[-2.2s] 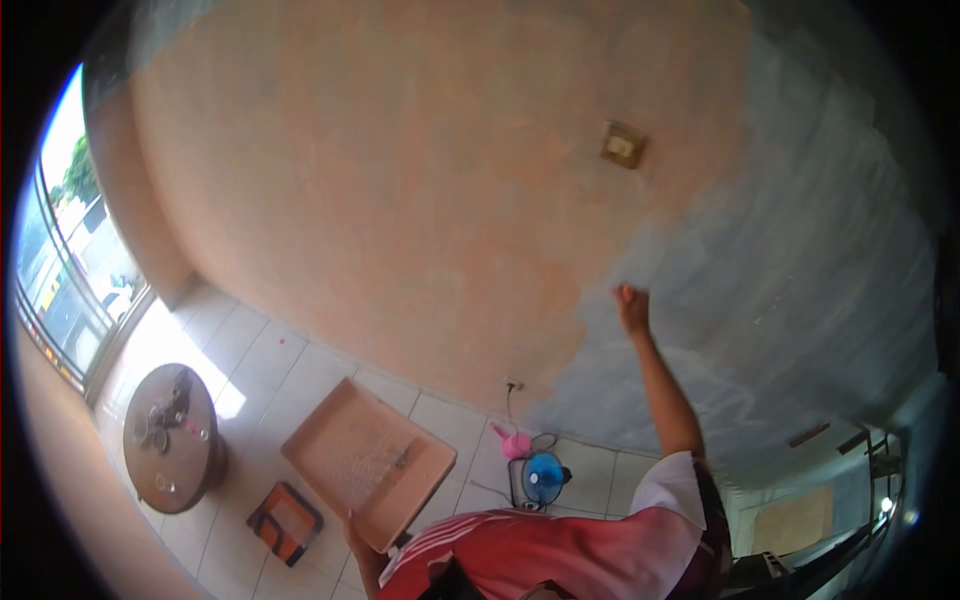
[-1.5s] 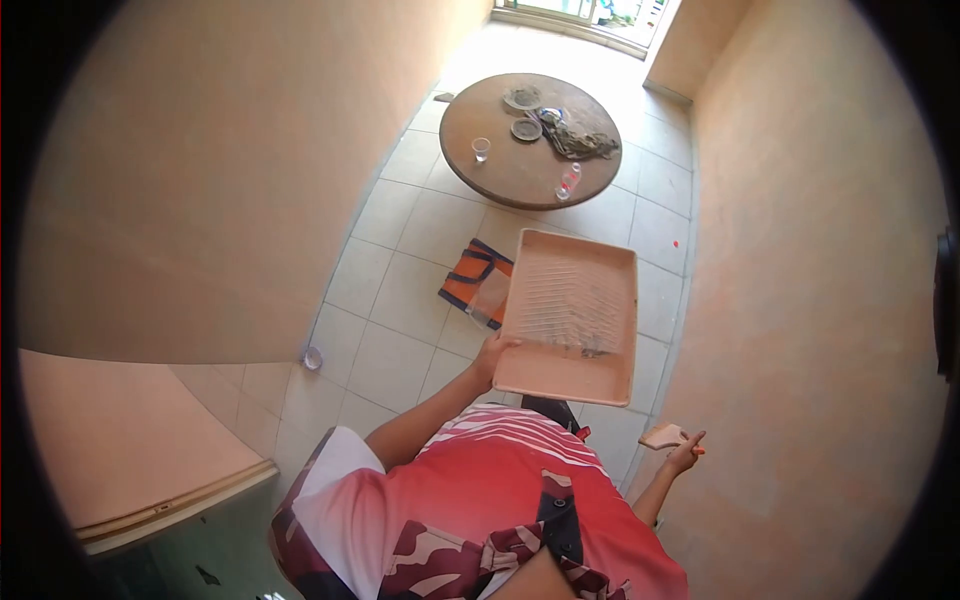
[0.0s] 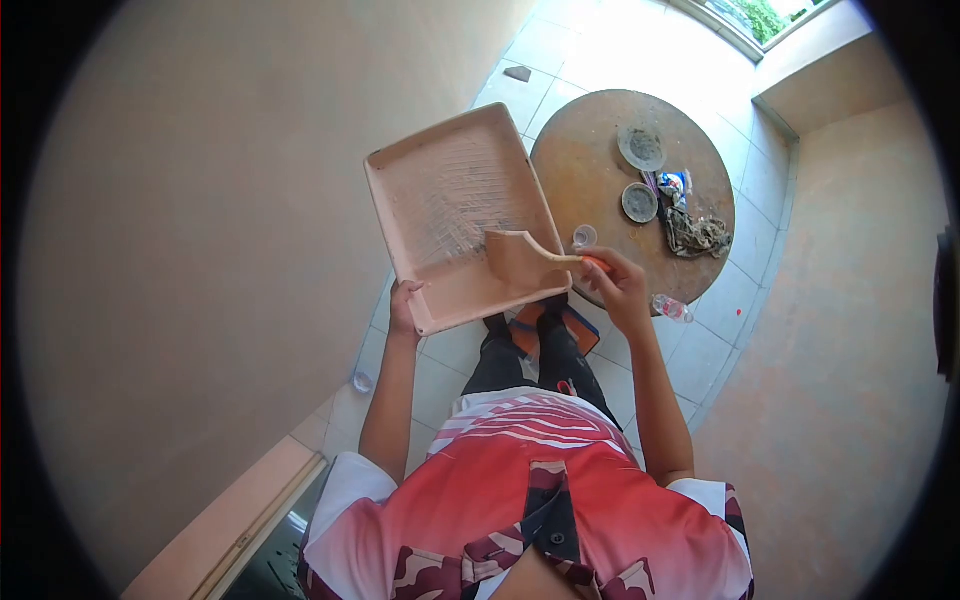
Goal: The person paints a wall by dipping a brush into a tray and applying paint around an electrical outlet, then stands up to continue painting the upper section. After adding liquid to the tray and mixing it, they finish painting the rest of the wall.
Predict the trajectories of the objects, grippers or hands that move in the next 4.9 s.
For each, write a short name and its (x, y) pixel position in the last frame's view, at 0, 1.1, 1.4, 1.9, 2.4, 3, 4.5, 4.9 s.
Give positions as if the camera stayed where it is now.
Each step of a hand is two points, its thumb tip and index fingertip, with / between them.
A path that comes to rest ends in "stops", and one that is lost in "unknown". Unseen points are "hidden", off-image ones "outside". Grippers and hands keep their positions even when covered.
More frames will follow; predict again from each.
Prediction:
peach paint tray: (465, 217) (456, 251) (464, 258) (454, 239) (455, 217) (428, 218) (459, 224) (477, 234)
paintbrush with orange-tipped handle: (534, 258) (479, 231) (482, 238) (486, 220) (500, 183) (490, 175) (506, 196) (509, 216)
small clear plastic cup: (583, 238) (583, 238) (611, 268) (692, 271) hidden hidden (702, 213) (687, 236)
left hand: (422, 294)/(425, 276) (420, 319)/(429, 308) (427, 323)/(435, 306) (392, 317)/(411, 295) (383, 302)/(413, 282) (369, 311)/(392, 283) (370, 309)/(401, 295) (399, 296)/(424, 290)
right hand: (595, 278)/(588, 269) (589, 299)/(615, 267) (591, 299)/(607, 276) (630, 310)/(668, 269) (613, 258)/(679, 162) (511, 315)/(478, 193) (664, 295)/(689, 268) (653, 317)/(675, 295)

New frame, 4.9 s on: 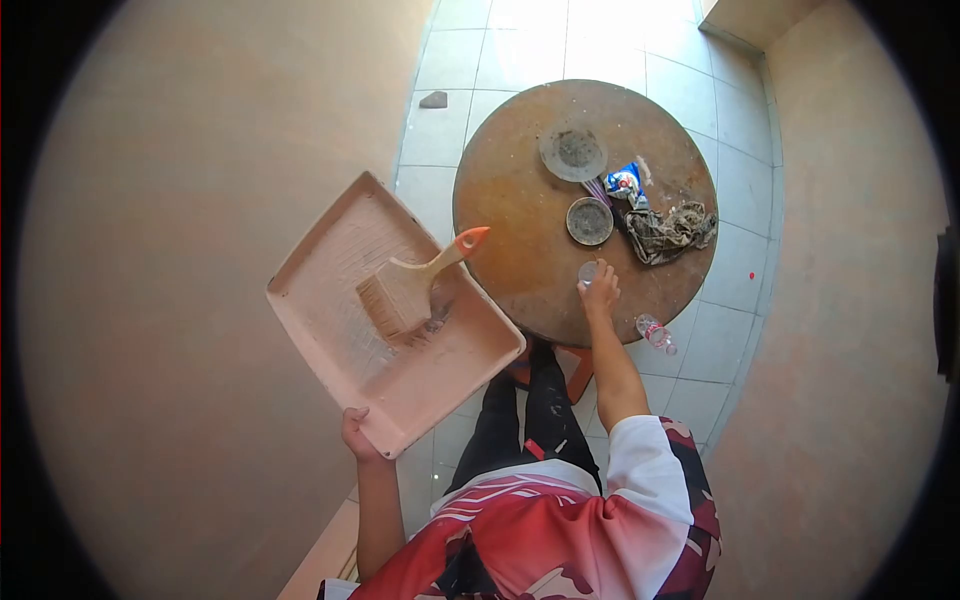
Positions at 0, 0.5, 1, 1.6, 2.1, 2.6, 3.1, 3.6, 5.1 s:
peach paint tray: (393, 315) (410, 301) (391, 351) (393, 390) (362, 418) (340, 438) (329, 451) (278, 451) (222, 466)
paintbrush with orange-tipped handle: (414, 283) (440, 272) (411, 363) (415, 511) (307, 486) (315, 563) (331, 579) (278, 539) (192, 521)
small clear plastic cup: (590, 276) (373, 80) stops
left hand: (359, 411)/(372, 380) (368, 402)/(381, 369) (347, 426)/(358, 388) (341, 432)/(362, 395) (312, 426)/(337, 399) (295, 429)/(326, 416) (281, 430)/(314, 411) (241, 418)/(276, 401) (197, 392)/(244, 395)
right hand: (580, 286)/(600, 262) (580, 296)/(601, 269) (468, 382)/(478, 344) (429, 533)/(435, 526) (315, 511)/(323, 503) (319, 580)/(323, 578) (332, 592)/(339, 587) (281, 565)/(291, 563) (188, 540)/(197, 539)

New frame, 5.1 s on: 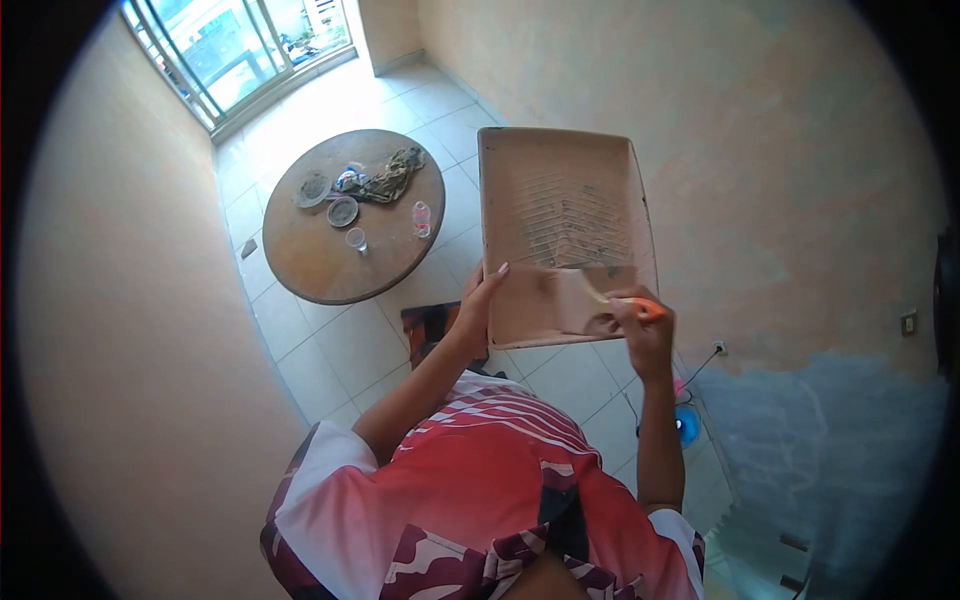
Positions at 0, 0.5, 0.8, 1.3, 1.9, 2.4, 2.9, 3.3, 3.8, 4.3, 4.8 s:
peach paint tray: (566, 237) (561, 241) (544, 245) (470, 330) (578, 392) (684, 274) (677, 263) (682, 279) (697, 300) (658, 355) (665, 355)
paintbrush with orange-tipped handle: (600, 304) (547, 316) (583, 354) (465, 386) (415, 589) (547, 355) (619, 334) (635, 311) (714, 363) (687, 413) (716, 411)
left hand: (506, 265)/(512, 258) (483, 251)/(499, 242) (456, 250)/(479, 243) (381, 297)/(422, 295) (397, 326)/(454, 315) (521, 213)/(555, 217) (560, 203)/(582, 215) (578, 212)/(596, 223) (628, 257)/(631, 263) (591, 313)/(595, 313) (603, 310)/(606, 310)
right hand: (618, 303)/(613, 300) (577, 332)/(577, 326) (601, 375)/(600, 369) (480, 426)/(489, 420) outside (562, 465)/(582, 440) (613, 399)/(621, 375) (630, 379)/(641, 359) (713, 391)/(716, 383) (688, 436)/(695, 427) (724, 430)/(726, 429)

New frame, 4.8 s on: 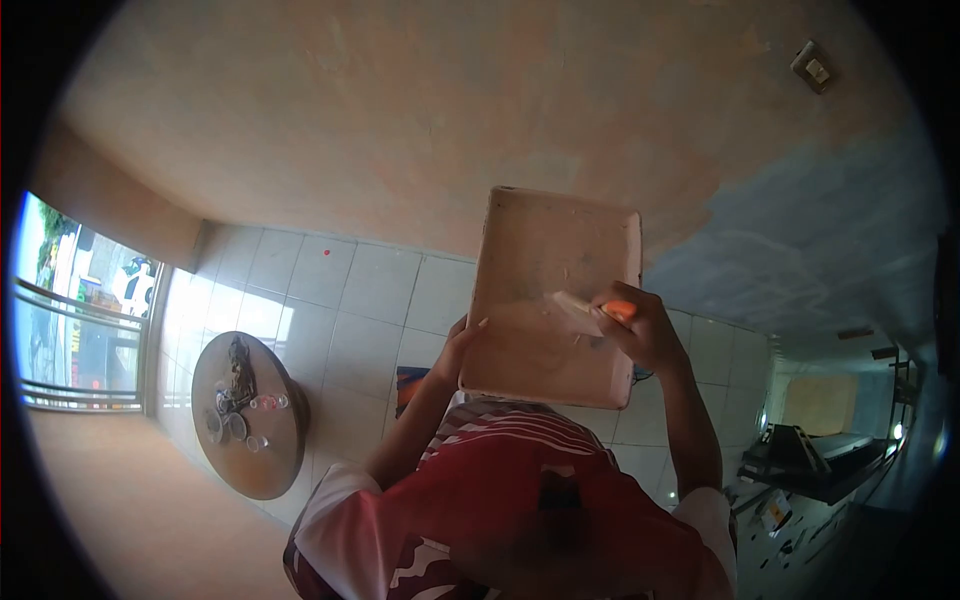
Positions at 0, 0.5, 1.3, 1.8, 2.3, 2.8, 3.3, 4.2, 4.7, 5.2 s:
peach paint tray: (554, 297) (534, 307) (573, 323) (646, 355) (681, 366) (703, 331) (718, 314) (705, 317) (676, 303) (663, 299)
paintbrush with orange-tipped handle: (588, 312) (573, 276) (587, 295) (673, 353) (717, 360) (755, 330) (774, 310) (804, 307) (797, 288) (760, 290)
left hand: (485, 320)/(497, 310) (463, 316)/(480, 307) (498, 327)/(514, 313) (584, 359)/(593, 345) (624, 368)/(633, 358) (650, 330)/(657, 320) (673, 334)/(675, 319) (669, 359)/(665, 341) (636, 328)/(639, 320) (618, 319)/(626, 315)
right hand: (606, 316)/(609, 312) (598, 263)/(602, 268) (600, 298)/(603, 297) (681, 352)/(683, 349) (728, 361)/(727, 363) (772, 335)/(769, 338) (787, 316)/(785, 315) (810, 313)/(808, 303) (799, 298)/(799, 274) (765, 289)/(759, 261)

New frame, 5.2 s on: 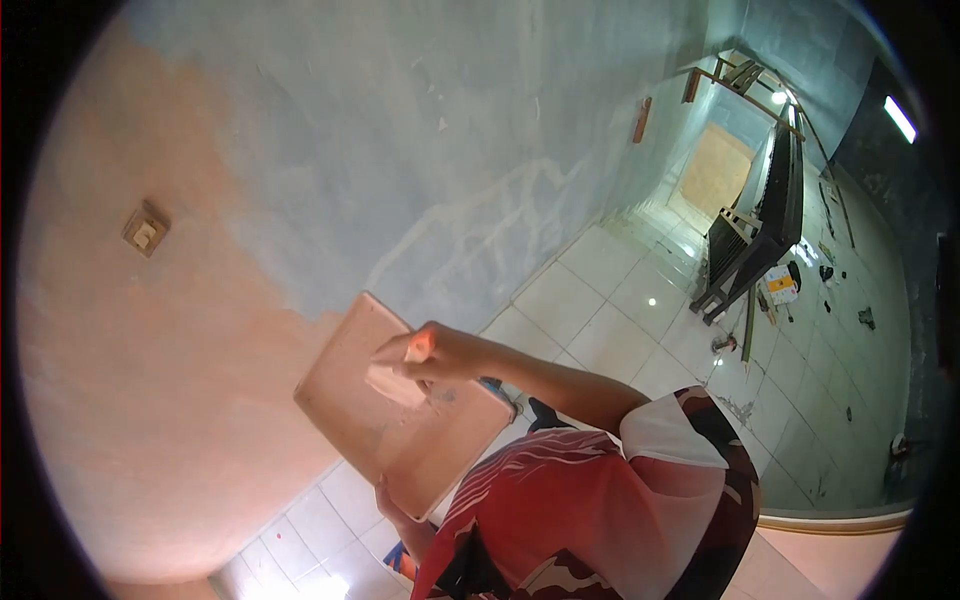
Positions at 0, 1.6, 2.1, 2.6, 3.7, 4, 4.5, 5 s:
peach paint tray: (402, 408) (552, 432) (442, 325) (434, 330) (436, 349) (436, 348) (422, 373) (429, 368)
paintbrush with orange-tipped handle: (401, 374) (770, 219) (458, 267) (425, 221) outside outside outside outside
left hand: (376, 478)/(389, 454) (657, 539)/(579, 496) (461, 399)/(447, 387) (450, 404)/(437, 394) (466, 424)/(447, 406) (460, 421)/(454, 400) (452, 444)/(450, 423) (453, 439)/(453, 421)
right hand: (400, 370)/(374, 348) (756, 80)/(696, 83) (482, 275)/(458, 266) (448, 220)/(427, 217) outside (334, 3)/(300, 4) outside outside

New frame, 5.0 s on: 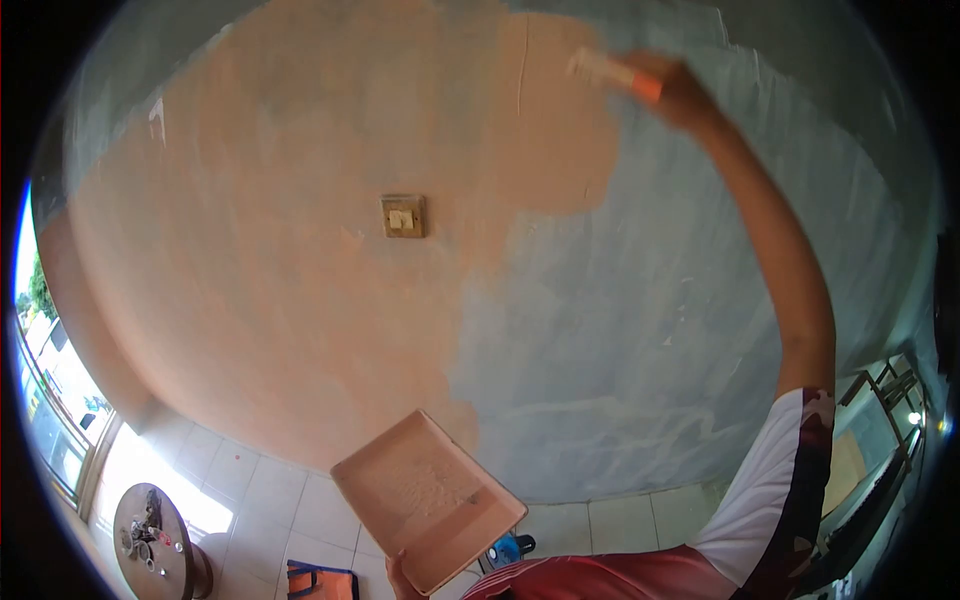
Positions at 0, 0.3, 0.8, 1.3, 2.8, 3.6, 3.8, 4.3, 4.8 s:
peach paint tray: (426, 499) (430, 504) (429, 503) (439, 497) (461, 485) (437, 507) (440, 506) (445, 481) (447, 489)
paintbrush with orange-tipped handle: (610, 72) (606, 139) (657, 46) (676, 58) (707, 117) (670, 252) (646, 328) (519, 443) (476, 456)
left hand: (393, 553)/(408, 540) (402, 542)/(417, 529) (407, 534)/(420, 522) (417, 533)/(429, 519) (437, 512)/(445, 494) (402, 561)/(409, 544) (398, 554)/(406, 530) (399, 536)/(404, 518) (406, 542)/(411, 523)
right hand: (621, 92)/(612, 72) (616, 154)/(590, 138) (658, 72)/(640, 49) (680, 81)/(670, 59) (714, 144)/(705, 123) (675, 271)/(667, 251) (647, 338)/(640, 321) (524, 459)/(510, 428) (488, 471)/(471, 451)

